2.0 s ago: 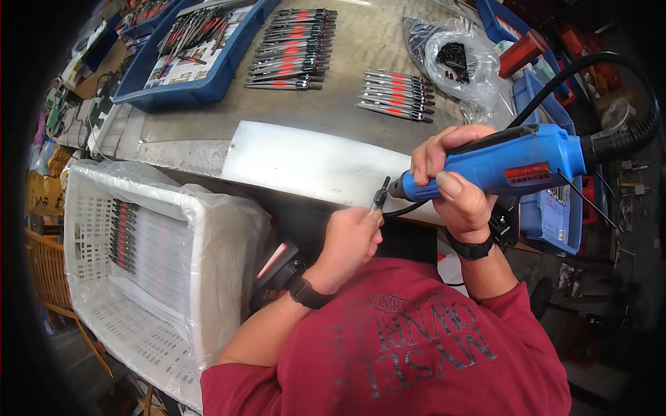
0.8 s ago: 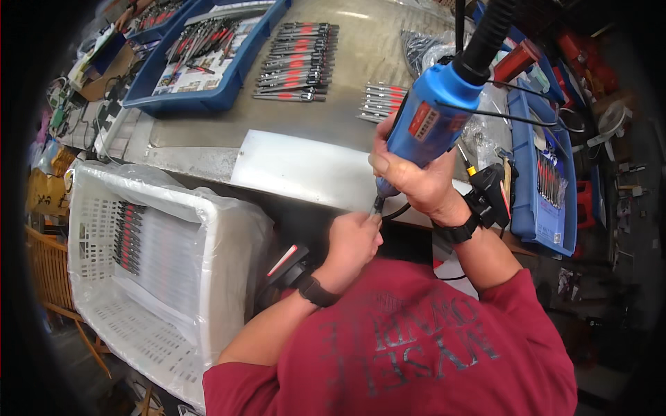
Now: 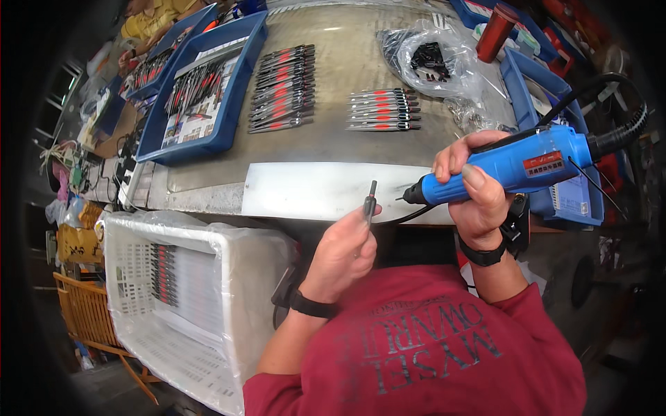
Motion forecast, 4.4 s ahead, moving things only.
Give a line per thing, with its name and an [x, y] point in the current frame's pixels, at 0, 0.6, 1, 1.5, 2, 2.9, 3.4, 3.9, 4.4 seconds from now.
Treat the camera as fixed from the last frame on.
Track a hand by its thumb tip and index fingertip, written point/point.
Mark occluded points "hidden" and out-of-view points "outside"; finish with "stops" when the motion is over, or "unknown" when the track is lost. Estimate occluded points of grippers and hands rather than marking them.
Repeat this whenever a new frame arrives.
blue electric screwdriver: [510, 166] [507, 176] [506, 177] [504, 178] [507, 175] [507, 175] [501, 156] [486, 147] [488, 149]
metal drawing compass with red grip: [369, 208] [361, 209] [353, 215] [360, 208] [369, 212] [362, 210] [368, 200] [371, 199] [376, 204]
left hand: [366, 224]/[377, 210] [353, 224]/[368, 213] [343, 225]/[361, 222] [354, 226]/[371, 209] [372, 221]/[372, 206] [366, 222]/[360, 200] [363, 212]/[360, 193] [355, 214]/[363, 190] [357, 214]/[363, 197]
right hand: [464, 172]/[472, 132] [458, 175]/[469, 141] [460, 178]/[468, 141] [461, 178]/[469, 143] [457, 174]/[471, 142] [478, 174]/[482, 140] [483, 152]/[478, 135] [464, 144]/[462, 134] [466, 145]/[463, 136]

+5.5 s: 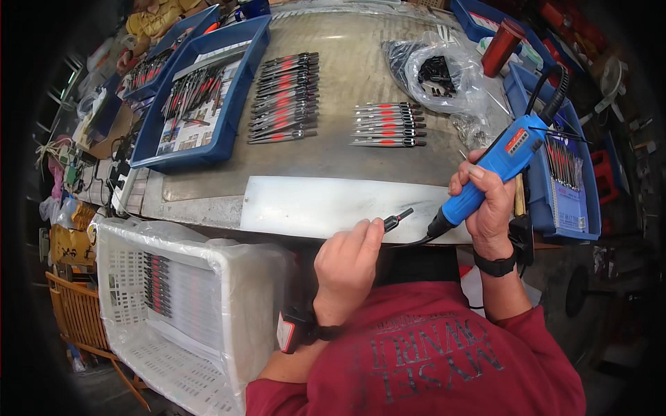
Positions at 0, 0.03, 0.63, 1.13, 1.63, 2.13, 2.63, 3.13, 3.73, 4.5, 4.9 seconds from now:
blue electric screwdriver: [494, 170] [494, 170] [479, 160] [432, 148] [431, 149] stops
metal drawing compass with red grip: [388, 225] [388, 225] [375, 215] [363, 219] [363, 220] [359, 217] [361, 212] [361, 209] [362, 215] [358, 215] [356, 217]
small yellow-handled screwdriver: hidden hidden hidden [483, 180] [483, 180] [483, 180] [476, 174] [520, 167] [414, 228] [407, 234] [401, 237]
left hand: [372, 236]/[376, 221] [372, 236]/[376, 221] [363, 229]/[366, 205] [363, 233]/[360, 207] [363, 236]/[360, 209] [361, 229]/[359, 208] [364, 219]/[367, 211] [365, 216]/[368, 208] [367, 222]/[364, 209] [359, 225]/[355, 207] [353, 224]/[350, 206]
right hand: [475, 168]/[472, 156] [475, 168]/[472, 156] [459, 155]/[458, 149] [415, 156]/[429, 135] [416, 161]/[444, 136] [438, 160]/[450, 140] [479, 181]/[484, 178] [524, 174]/[523, 164] [421, 239]/[418, 222] [410, 244]/[408, 231] [405, 237]/[404, 256]

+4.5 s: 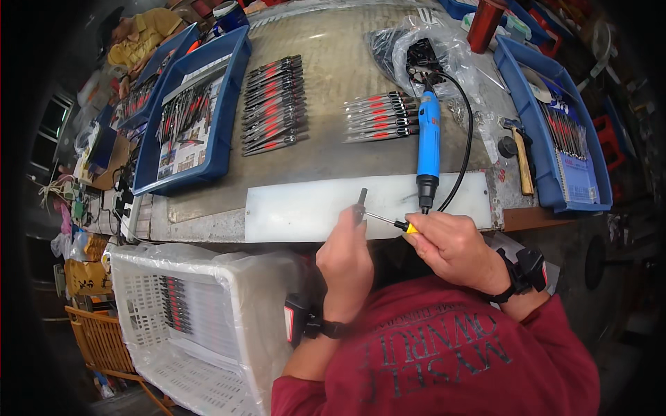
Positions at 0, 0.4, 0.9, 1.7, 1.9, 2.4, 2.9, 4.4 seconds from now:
metal drawing compass with red grip: [358, 214] [356, 217] [348, 212] [346, 213] [347, 215] [338, 207] [346, 210] [348, 210]
small yellow-handled screwdriver: [410, 228] [404, 231] [399, 227] [396, 228] [397, 227] [407, 215] [401, 225] [394, 226]
left hand: [360, 224]/[354, 206] [354, 224]/[348, 206] [347, 221]/[341, 203] [345, 224]/[341, 205] [345, 224]/[341, 206] [338, 220]/[336, 203] [349, 219]/[342, 201] [345, 217]/[341, 198]
right hand: [414, 237]/[411, 224] [408, 231]/[410, 251] [405, 238]/[413, 236] [399, 239]/[410, 238] [399, 234]/[408, 235] [405, 224]/[408, 218] [399, 234]/[401, 225] [392, 230]/[397, 239]

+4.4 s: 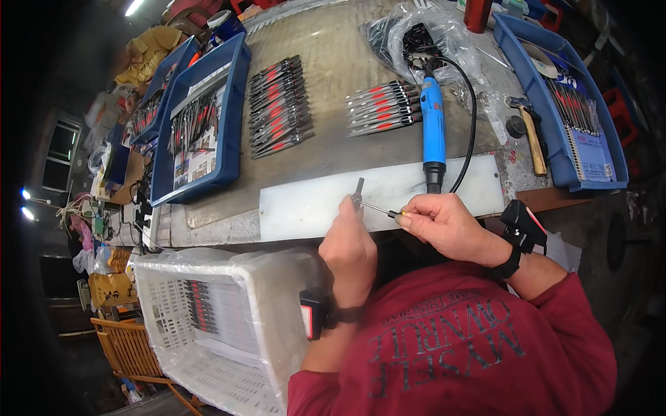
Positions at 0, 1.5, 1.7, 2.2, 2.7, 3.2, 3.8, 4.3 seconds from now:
metal drawing compass with red grip: [356, 203] [380, 216] [393, 216] [396, 208] [389, 207] [381, 222] [382, 208] [351, 210]
small yellow-handled screwdriver: [402, 216] [508, 148] stops
left hand: [354, 210]/[348, 192] [378, 209]/[369, 190] [388, 208]/[380, 188] [402, 214]/[402, 229] [394, 220]/[392, 234] [385, 243]/[407, 226] [389, 215]/[398, 203] [359, 205]/[359, 197]
right hand: [401, 220]/[406, 229] [476, 182]/[475, 175] [415, 237]/[417, 230] [418, 230]/[419, 233] [423, 222]/[425, 224] [409, 241]/[406, 249] [406, 232]/[400, 233] [419, 222]/[409, 217]

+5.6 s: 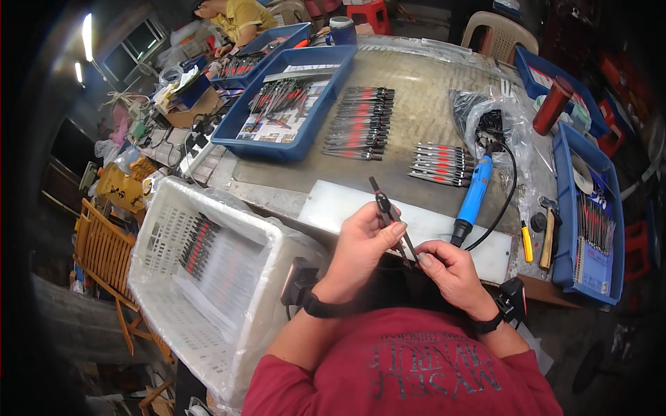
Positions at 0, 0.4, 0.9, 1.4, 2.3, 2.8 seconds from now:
metal drawing compass with red grip: [393, 223] [411, 228] [450, 189] [466, 162] [141, 201] [194, 280]
left hand: [402, 225]/[398, 216] [419, 241]/[423, 231] [457, 211]/[450, 188] [451, 153]/[432, 146] [142, 193]/[144, 203] [190, 275]/[191, 283]
right hand: [423, 256]/[418, 254] [428, 261]/[417, 266] [471, 237]/[461, 236] [486, 204]/[476, 205] [457, 196]/[450, 187] [448, 195]/[443, 189]

